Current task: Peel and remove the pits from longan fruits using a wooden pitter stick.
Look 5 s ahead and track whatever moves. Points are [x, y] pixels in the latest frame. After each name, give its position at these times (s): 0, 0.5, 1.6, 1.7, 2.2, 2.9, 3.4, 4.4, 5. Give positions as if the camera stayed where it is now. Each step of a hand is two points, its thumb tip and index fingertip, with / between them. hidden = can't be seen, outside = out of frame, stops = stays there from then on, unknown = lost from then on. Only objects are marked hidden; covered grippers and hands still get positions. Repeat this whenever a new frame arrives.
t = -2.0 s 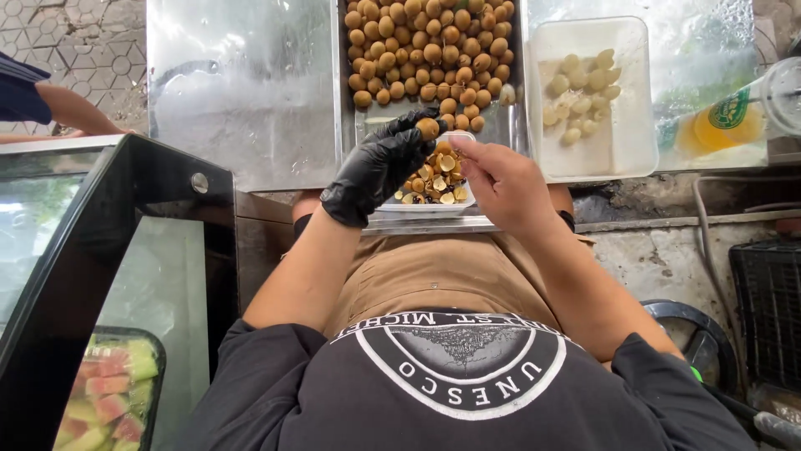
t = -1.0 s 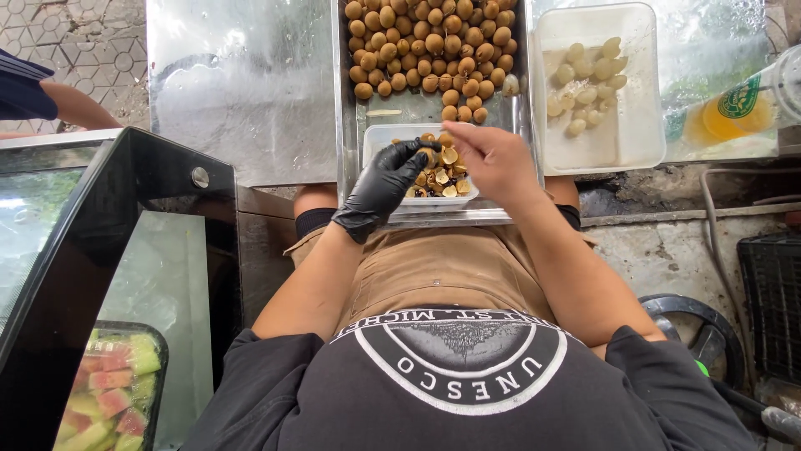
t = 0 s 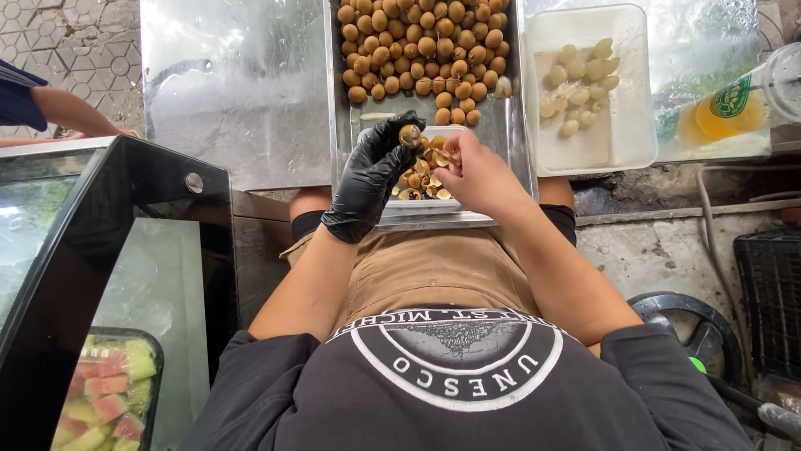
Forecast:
wooden pitter stick: [447, 157] [428, 148] [420, 158] [421, 160] hidden hidden hidden [432, 170] hidden
longan fruit: [409, 135] [407, 135] [410, 155] [411, 156] [419, 162] [450, 164] [446, 172] [422, 166] [435, 174]
left hand: [405, 148]/[409, 119] [407, 152]/[403, 119] [397, 149]/[408, 146] [399, 151]/[405, 143] [414, 155]/[411, 172] [446, 159]/[444, 152] [441, 166]/[445, 168] [411, 156]/[428, 160] [439, 160]/[422, 187]
right hand: [441, 167]/[453, 152] [438, 165]/[434, 152] [430, 171]/[427, 157] [430, 172]/[426, 159] [425, 187]/[423, 177] [458, 174]/[454, 168] [459, 186]/[455, 179] [443, 188]/[440, 177] [449, 197]/[446, 187]

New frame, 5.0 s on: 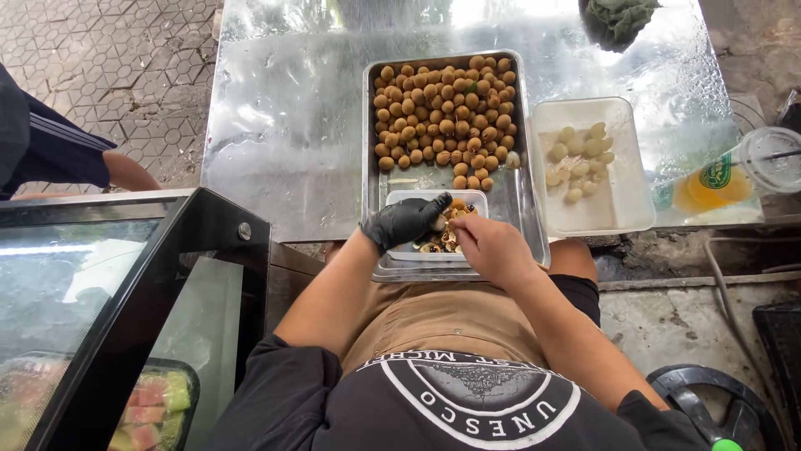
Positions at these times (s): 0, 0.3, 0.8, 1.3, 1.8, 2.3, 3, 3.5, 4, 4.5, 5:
left hand: [448, 203]/[433, 227] [447, 212]/[442, 219] [442, 216]/[448, 217] [443, 199]/[444, 221] [444, 201]/[446, 197] [449, 202]/[443, 198] [443, 206]/[449, 197] [437, 209]/[444, 199] [437, 216]/[442, 208] stops
right hand: [456, 232]/[453, 224] [458, 230]/[455, 225] [459, 228]/[456, 233] [461, 218]/[460, 225] [461, 210]/[461, 216] [460, 214]/[461, 211] [458, 209]/[454, 211] [459, 215]/[457, 214] [460, 224]/[458, 217] stops

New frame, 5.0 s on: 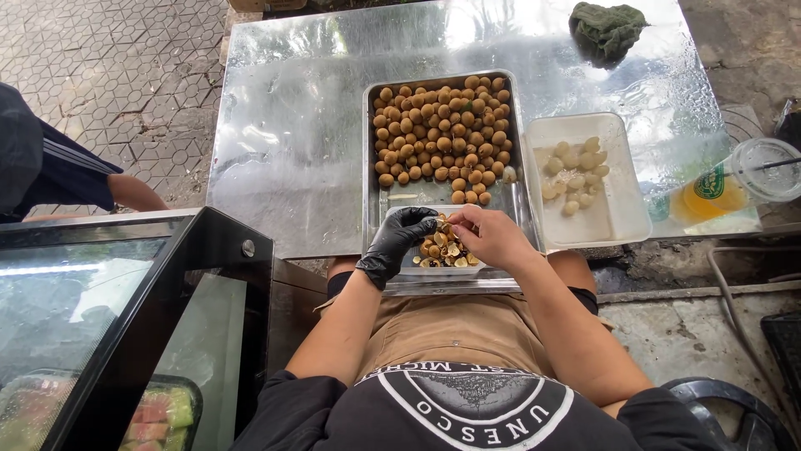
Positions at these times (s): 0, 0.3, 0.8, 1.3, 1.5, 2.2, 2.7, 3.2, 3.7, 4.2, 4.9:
wooden pitter stick: hidden hidden [483, 225] [487, 222] [495, 222] [494, 214] [496, 206] [457, 203] [460, 198] [464, 199] [546, 159]
longan fruit: [437, 222] [426, 220] [420, 209] [422, 212] [431, 210] [433, 206] [434, 211] [425, 202] [428, 206] [428, 202] [528, 169]
left hand: [434, 223]/[436, 217] [423, 210]/[427, 207] [417, 195]/[424, 193] [425, 205]/[430, 197] [430, 210]/[434, 200] [432, 210]/[431, 196] [435, 211]/[435, 203] [426, 204]/[431, 195] [436, 210]/[440, 200] [428, 202]/[435, 194] [440, 223]/[440, 197]
right hand: [455, 230]/[453, 222] [455, 221]/[454, 213] [448, 214]/[444, 206] [452, 213]/[446, 205] [453, 216]/[452, 215] [456, 208]/[459, 210] [453, 214]/[455, 216] [443, 227]/[452, 212] [444, 215]/[446, 204] [455, 207]/[453, 198] [515, 173]/[520, 165]

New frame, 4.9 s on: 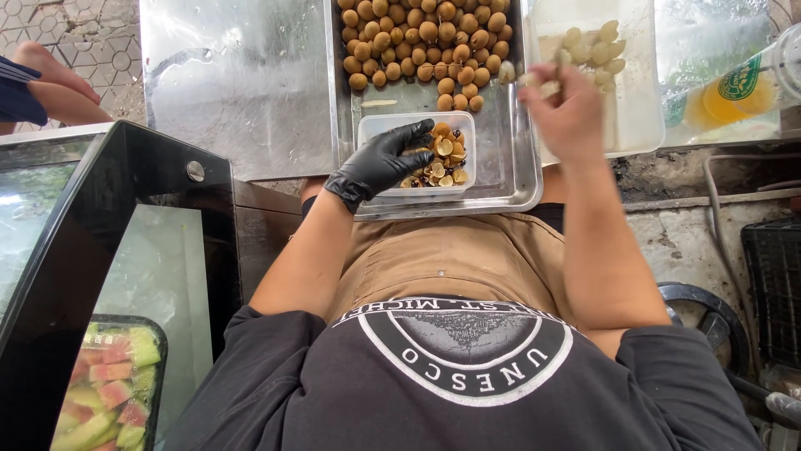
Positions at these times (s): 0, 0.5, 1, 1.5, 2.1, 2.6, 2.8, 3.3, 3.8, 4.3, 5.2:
wooden pitter stick: [558, 73] [484, 142] hidden hidden [507, 162] [488, 167] [480, 163] [462, 153] [445, 144] [440, 147] [434, 152]
longan fruit: [446, 86] [464, 83] [441, 81] [431, 136] [431, 137] [432, 135] [429, 142] [429, 168] [423, 135] [421, 136] [419, 146]
left hand: [430, 153]/[430, 122] [467, 81]/[439, 73] [432, 91]/[442, 70] [424, 135]/[437, 120] [426, 138]/[437, 132] [424, 141]/[438, 139] [421, 141]/[434, 146] [420, 160]/[435, 167] [419, 150]/[419, 119] [421, 149]/[420, 120] [409, 142]/[423, 131]
right hand: [520, 91]/[526, 81] [499, 152]/[477, 145] [480, 154]/[471, 126] [462, 157]/[445, 118] [462, 165]/[437, 130] [448, 156]/[433, 128] [444, 155]/[434, 131] [453, 144]/[447, 132] [455, 157]/[447, 144] [446, 157]/[439, 142] [441, 162]/[432, 152]

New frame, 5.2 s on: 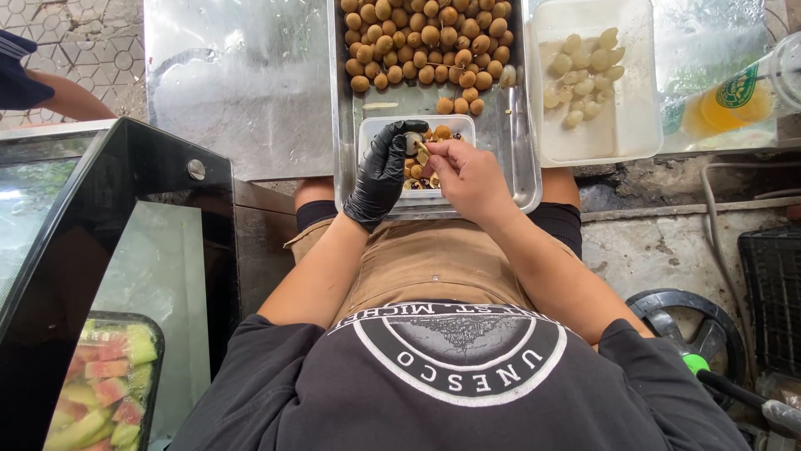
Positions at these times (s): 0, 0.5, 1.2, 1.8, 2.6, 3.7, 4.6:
wooden pitter stick: [427, 149] [414, 160] [425, 158] [428, 154] hidden [442, 142] [456, 166]
left hand: [402, 139]/[416, 128] [398, 141]/[407, 142] [405, 140]/[409, 139] [412, 145]/[420, 135] [419, 138]/[421, 120] [411, 152]/[412, 142] [517, 45]/[545, 22]
right hand: [433, 159]/[425, 149] [423, 169]/[419, 158] [430, 163]/[426, 153] [434, 160]/[430, 158] [443, 151]/[439, 163] [430, 167]/[436, 155] [441, 175]/[444, 169]

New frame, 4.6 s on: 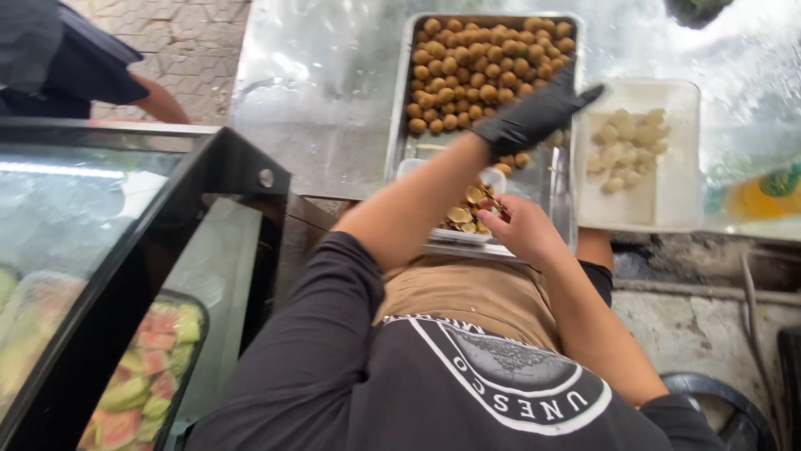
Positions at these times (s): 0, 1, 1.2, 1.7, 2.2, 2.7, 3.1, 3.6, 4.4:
wooden pitter stick: [497, 207] [504, 173] [517, 180] [552, 201] [544, 206] [511, 191] [488, 181] [490, 180] [530, 226]
longan fruit: hidden [472, 139] [479, 158] [481, 168] [481, 177] [471, 178] [474, 169] [475, 174] [465, 190]
left hand: [570, 106]/[599, 90] [458, 142]/[471, 124] [466, 153]/[476, 138] [480, 176]/[485, 147] [474, 180]/[485, 173] [468, 193]/[480, 171] [473, 181]/[479, 156] [475, 184]/[481, 163] [468, 175]/[479, 179]
right hand: [482, 213]/[485, 207] [504, 187]/[499, 164] [503, 183]/[502, 152] [504, 186]/[491, 161] [503, 189]/[492, 168] [494, 205]/[500, 176] [496, 192]/[494, 189] [499, 187]/[499, 183] [486, 200]/[492, 196]

